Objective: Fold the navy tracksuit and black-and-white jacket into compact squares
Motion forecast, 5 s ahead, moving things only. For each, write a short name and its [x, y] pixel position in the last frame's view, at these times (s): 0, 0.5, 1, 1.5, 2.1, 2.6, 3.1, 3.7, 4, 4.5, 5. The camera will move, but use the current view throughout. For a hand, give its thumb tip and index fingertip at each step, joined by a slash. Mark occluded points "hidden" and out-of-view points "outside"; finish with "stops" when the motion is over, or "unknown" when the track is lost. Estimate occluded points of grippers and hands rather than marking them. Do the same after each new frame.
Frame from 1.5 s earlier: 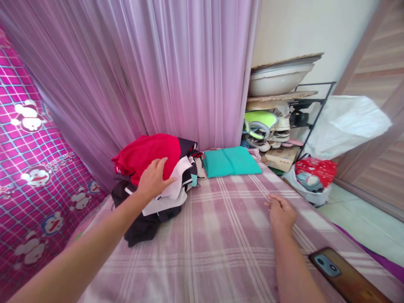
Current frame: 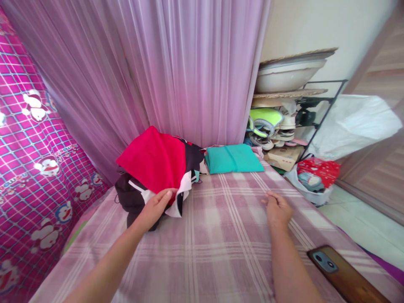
red, navy and white jacket: [160, 165] [160, 167] [160, 169] [158, 167] [158, 167] [158, 167] [158, 167] [158, 167] [158, 167] [158, 167] [120, 159]
teal jacket: [234, 158] [234, 158] [233, 161] [241, 199] [261, 199] [269, 211] [174, 124] [166, 173] [166, 173] [166, 173] [167, 169]
black-and-white jacket: [130, 197] [130, 197] [130, 197] [130, 197] [130, 197] [130, 197] [130, 197] [130, 197] [130, 197] [130, 197] [131, 224]
left hand: [171, 192]/[177, 192] [177, 217]/[180, 205] [177, 216]/[180, 205] [177, 215]/[180, 205] [159, 244]/[161, 225] [130, 247]/[135, 231] [121, 244]/[129, 230] [118, 242]/[123, 229] [129, 241]/[133, 229] [135, 245]/[139, 231] [123, 245]/[122, 231]
right hand: [268, 195]/[265, 193] [233, 167]/[236, 164] [233, 168]/[236, 170] [249, 171]/[252, 175] [273, 143]/[272, 157] [261, 128]/[264, 139] [122, 32]/[135, 65] unknown

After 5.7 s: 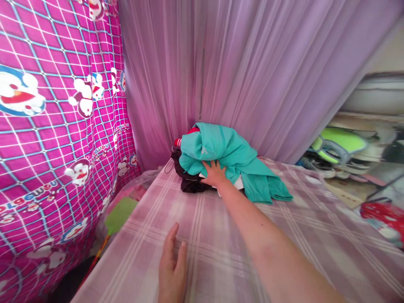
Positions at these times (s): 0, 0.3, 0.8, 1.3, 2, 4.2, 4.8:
red, navy and white jacket: [188, 135] [254, 156] stops
teal jacket: [226, 156] [227, 159] [257, 223] [252, 219] [280, 235] [237, 208] [239, 213]
black-and-white jacket: [189, 181] [204, 198] stops
left hand: [181, 243]/[177, 227] [181, 239]/[177, 223] [195, 242]/[192, 224] [217, 226]/[210, 219] [247, 278]/[243, 255] [189, 205]/[174, 188] [168, 225]/[167, 225]
right hand: [202, 180]/[203, 161] [219, 184]/[211, 177] outside/[303, 293] [332, 276]/[318, 247] [279, 274]/[262, 265] [358, 256]/[344, 234] [354, 280]/[341, 276]

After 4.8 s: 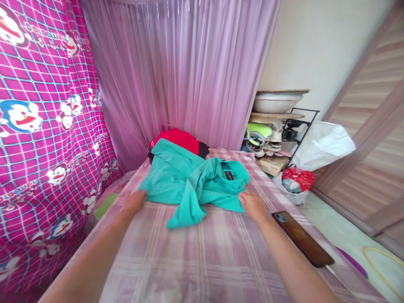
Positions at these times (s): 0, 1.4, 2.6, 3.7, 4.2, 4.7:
teal jacket: [193, 182] [192, 188] [189, 208] [194, 201] [194, 197] [194, 196]
left hand: [145, 195]/[145, 197] [146, 218]/[154, 210] [159, 179]/[158, 181] [148, 189]/[142, 184] [143, 202]/[133, 206] [136, 217]/[129, 207]
right hand: [240, 196]/[238, 199] [252, 208]/[244, 205] [206, 174]/[202, 167] [233, 175]/[237, 166] [268, 183]/[271, 183] [261, 224]/[264, 207]

